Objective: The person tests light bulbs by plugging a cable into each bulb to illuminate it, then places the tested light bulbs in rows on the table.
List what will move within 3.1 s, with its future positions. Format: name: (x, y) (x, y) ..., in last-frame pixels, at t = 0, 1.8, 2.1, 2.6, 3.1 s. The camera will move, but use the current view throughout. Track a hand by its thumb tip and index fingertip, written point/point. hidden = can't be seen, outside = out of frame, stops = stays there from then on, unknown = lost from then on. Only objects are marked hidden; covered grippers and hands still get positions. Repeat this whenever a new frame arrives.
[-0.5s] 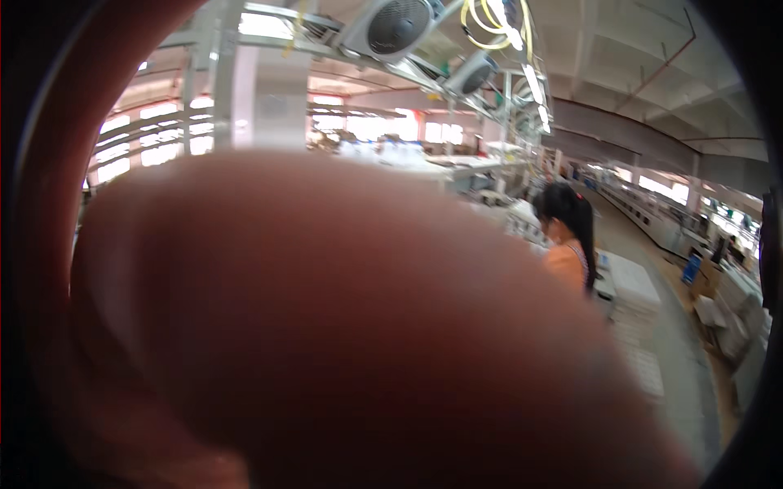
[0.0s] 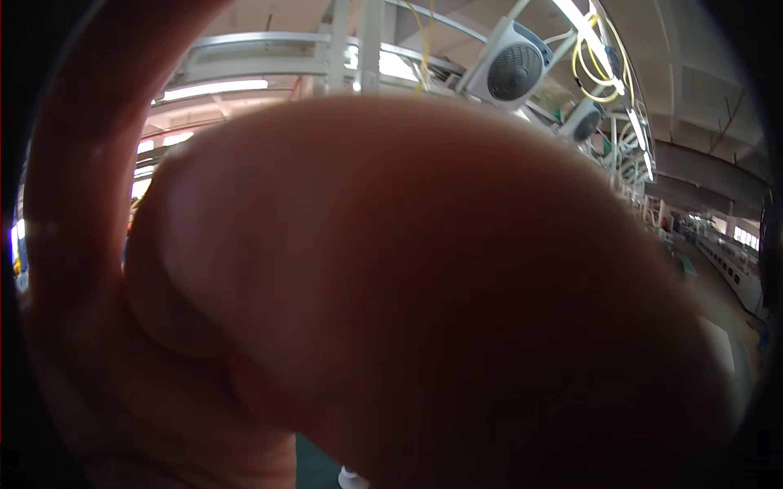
white charging cable: hidden (417, 447) (413, 442) (409, 432) (409, 436)
left hand: (497, 267)/(436, 169) (366, 399)/(274, 241) (277, 418)/(220, 319) (356, 487)/(350, 456) (337, 473)/(331, 456)
right hand: outside (391, 488)/outside (391, 483)/(393, 486) (381, 476)/(380, 484) (363, 483)/outside

